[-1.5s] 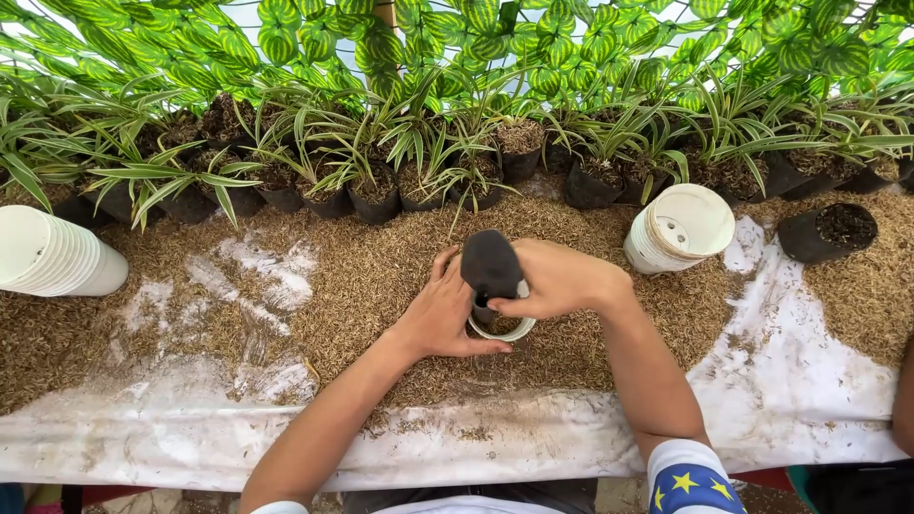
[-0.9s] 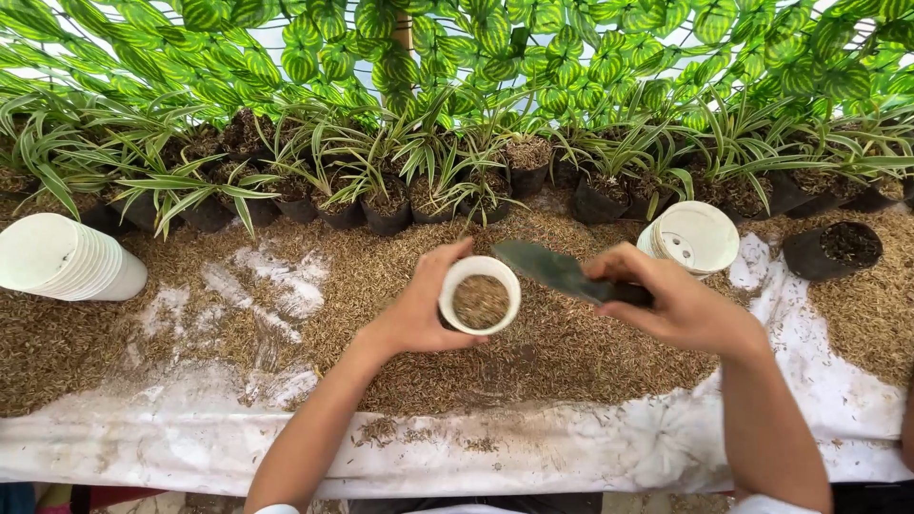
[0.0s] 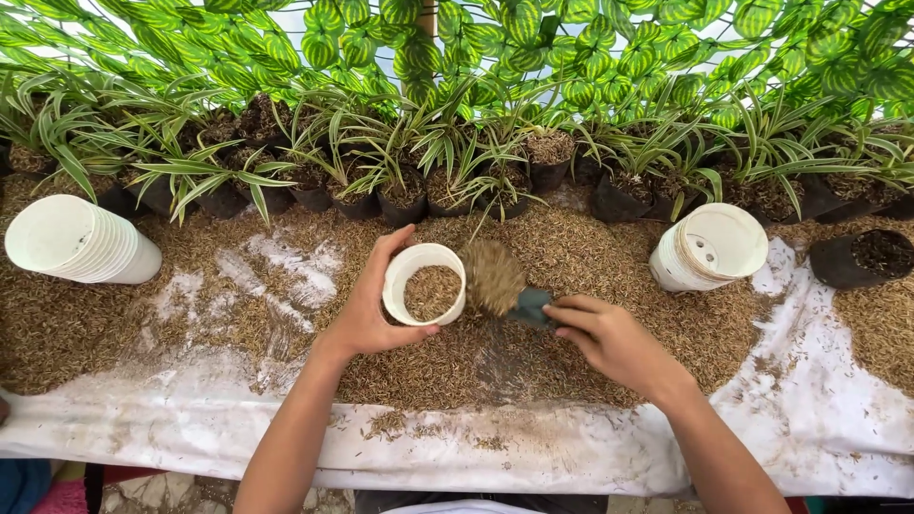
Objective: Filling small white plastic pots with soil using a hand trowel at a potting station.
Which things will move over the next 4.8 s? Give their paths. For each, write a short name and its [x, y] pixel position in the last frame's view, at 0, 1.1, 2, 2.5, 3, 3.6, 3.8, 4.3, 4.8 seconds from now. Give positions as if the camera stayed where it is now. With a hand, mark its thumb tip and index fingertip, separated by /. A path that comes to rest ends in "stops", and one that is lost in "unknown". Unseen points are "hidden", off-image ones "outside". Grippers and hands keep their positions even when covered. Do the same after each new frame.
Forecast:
small white plastic pot with soil: [426, 286] [428, 280] [427, 280] [427, 279] [388, 283] [374, 272] [369, 270] [372, 273] [379, 276]
dark hand trowel: [526, 301] [590, 314] [562, 322] [586, 377] [534, 300] [544, 313] [525, 309] [533, 334] [590, 357]
left hand: [439, 331]/[415, 230] [436, 323]/[412, 227] [436, 323]/[411, 230] [436, 321]/[413, 230] [401, 335]/[365, 224] [391, 314]/[346, 219] [385, 312]/[340, 218] [379, 312]/[344, 223] [387, 316]/[353, 226]
right hand: [564, 336]/[546, 310] [616, 358]/[609, 323] [581, 353]/[579, 321] [611, 400]/[601, 375] [563, 321]/[551, 306] [565, 328]/[553, 315] [558, 329]/[542, 315] [558, 358]/[549, 333] [621, 392]/[611, 361]

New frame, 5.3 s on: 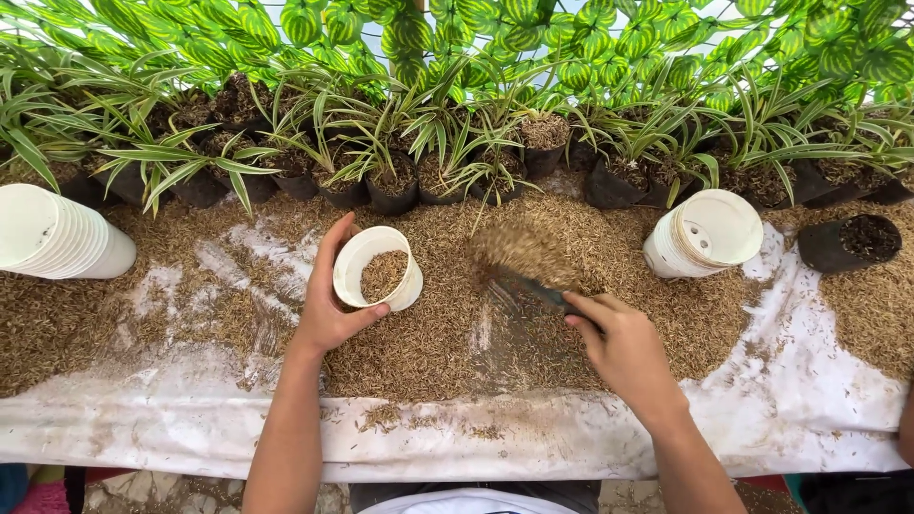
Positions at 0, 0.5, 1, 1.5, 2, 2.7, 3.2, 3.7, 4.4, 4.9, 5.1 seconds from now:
small white plastic pot with soil: [378, 270] [382, 271] [377, 268] [377, 270] [374, 271] [374, 269] [377, 270] [384, 273] [439, 304] [521, 352] [516, 331]
dark hand trowel: [546, 294] [574, 334] [539, 313] [545, 300] [602, 317] [534, 321] [524, 299] [596, 269] [529, 294] [528, 277] [548, 264]
left hand: [394, 311]/[354, 217] [399, 316]/[359, 219] [395, 310]/[355, 216] [394, 311]/[355, 218] [381, 312]/[350, 220] [392, 311]/[353, 218] [394, 312]/[355, 219] [399, 315]/[362, 221] [447, 361]/[440, 243] [501, 393]/[538, 314] [506, 379]/[531, 287]
right hand: [571, 323]/[559, 305] [602, 355]/[592, 336] [579, 335]/[560, 321] [565, 328]/[555, 308] [630, 358]/[622, 326] [571, 341]/[555, 328] [551, 327]/[541, 310] [608, 304]/[605, 282] [558, 316]/[550, 294] [555, 287]/[555, 272] [579, 276]/[571, 258]

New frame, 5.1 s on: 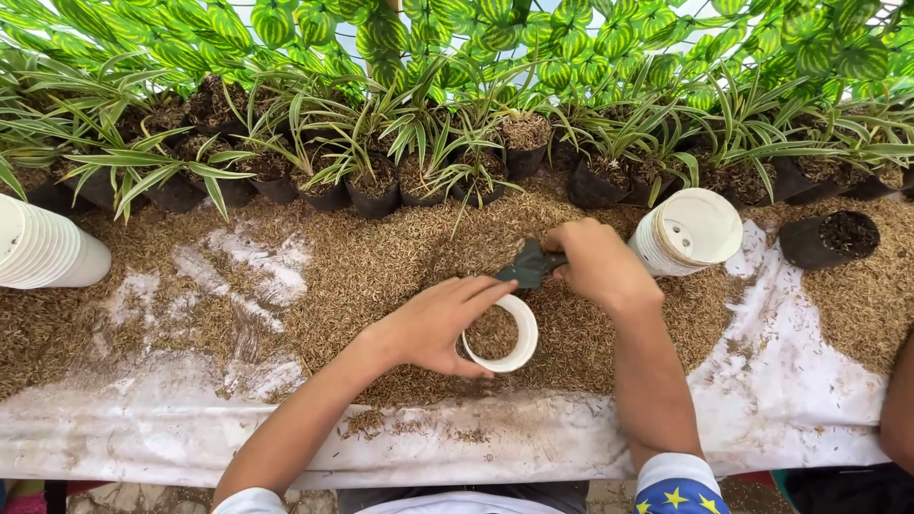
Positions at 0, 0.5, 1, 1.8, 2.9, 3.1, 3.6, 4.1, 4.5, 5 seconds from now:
small white plastic pot with soil: [498, 333] [492, 304] [492, 304] [493, 304] [497, 303] [491, 294] stops
dark hand trowel: [531, 264] [559, 266] [561, 274] [610, 197] [551, 237] [554, 240] [526, 243] [523, 255] [517, 251] [521, 247]
left hand: [489, 382]/[513, 288] [499, 355]/[492, 250] [500, 350]/[494, 255] [497, 356]/[483, 249] [496, 346]/[492, 262] [496, 341]/[485, 255] [497, 334]/[481, 251] stops
right hand: [561, 276]/[554, 258] [606, 280]/[592, 261] [611, 285]/[599, 261] [616, 243]/[602, 201] [523, 279]/[518, 257] [523, 279]/[517, 255] [495, 283]/[488, 263] [500, 293]/[486, 275] [505, 290]/[490, 265] [512, 290]/[498, 260]

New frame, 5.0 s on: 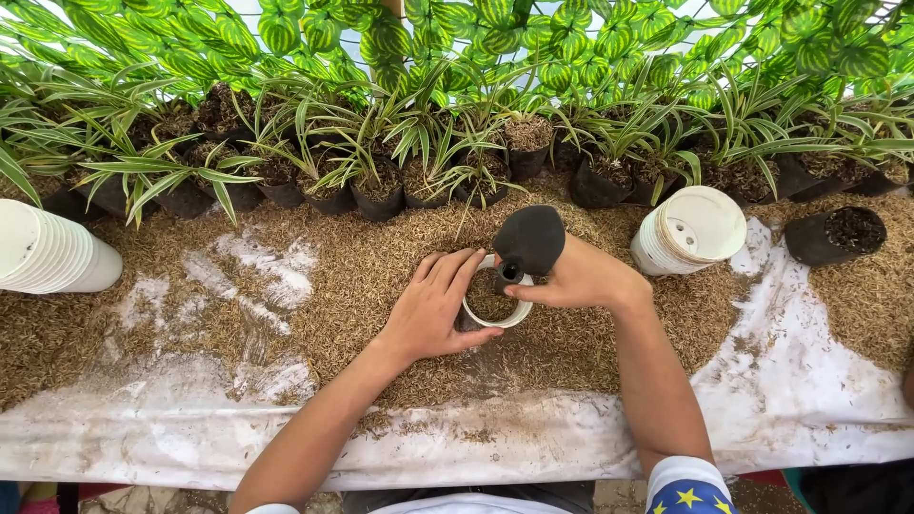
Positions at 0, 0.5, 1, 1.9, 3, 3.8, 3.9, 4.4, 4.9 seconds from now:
dark hand trowel: [524, 250] [544, 245] [528, 269] [522, 273] [532, 247] [514, 252] stops
right hand: [516, 293]/[501, 263] [539, 260]/[525, 238] [531, 284]/[512, 267] [525, 286]/[503, 273] [529, 256]/[511, 240] [515, 266]/[503, 256] [517, 260]/[506, 252] [513, 255]/[500, 251] [503, 254]/[505, 257]

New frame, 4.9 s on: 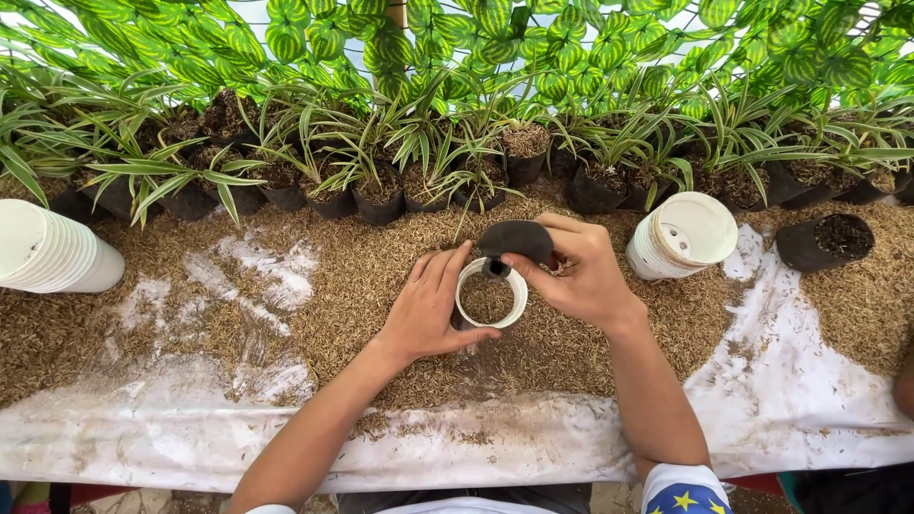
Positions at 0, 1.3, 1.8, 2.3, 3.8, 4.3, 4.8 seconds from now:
right hand: [501, 254]/[503, 257] [506, 255]/[496, 247] [500, 259]/[492, 260] [508, 269]/[504, 270] [521, 245]/[513, 241] [526, 237]/[515, 229] [522, 249]/[525, 254]

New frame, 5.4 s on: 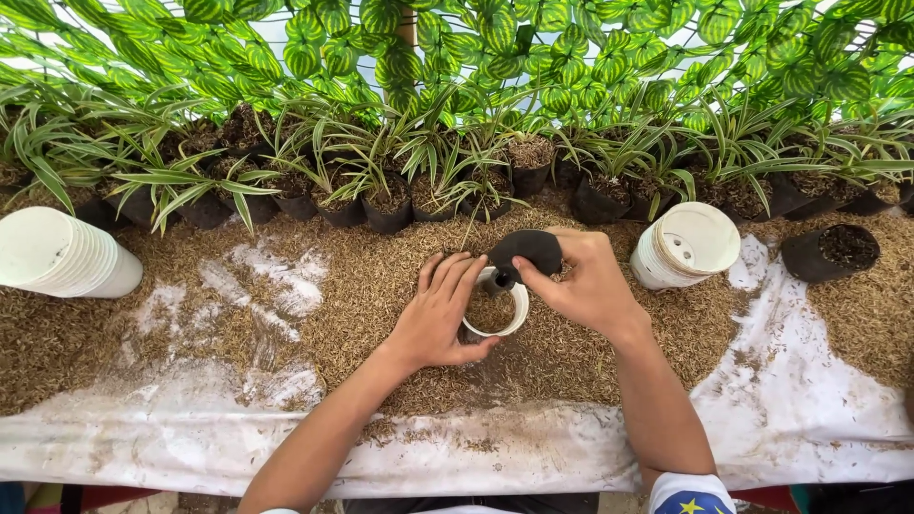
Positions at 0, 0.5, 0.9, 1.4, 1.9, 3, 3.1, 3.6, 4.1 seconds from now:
right hand: [513, 261]/[510, 265] [507, 262]/[505, 265] [525, 263]/[529, 269] [530, 259]/[525, 265] [520, 264]/[512, 266] [516, 259]/[513, 264] [521, 254]/[511, 257] [525, 253]/[519, 261] [518, 258]/[507, 257]

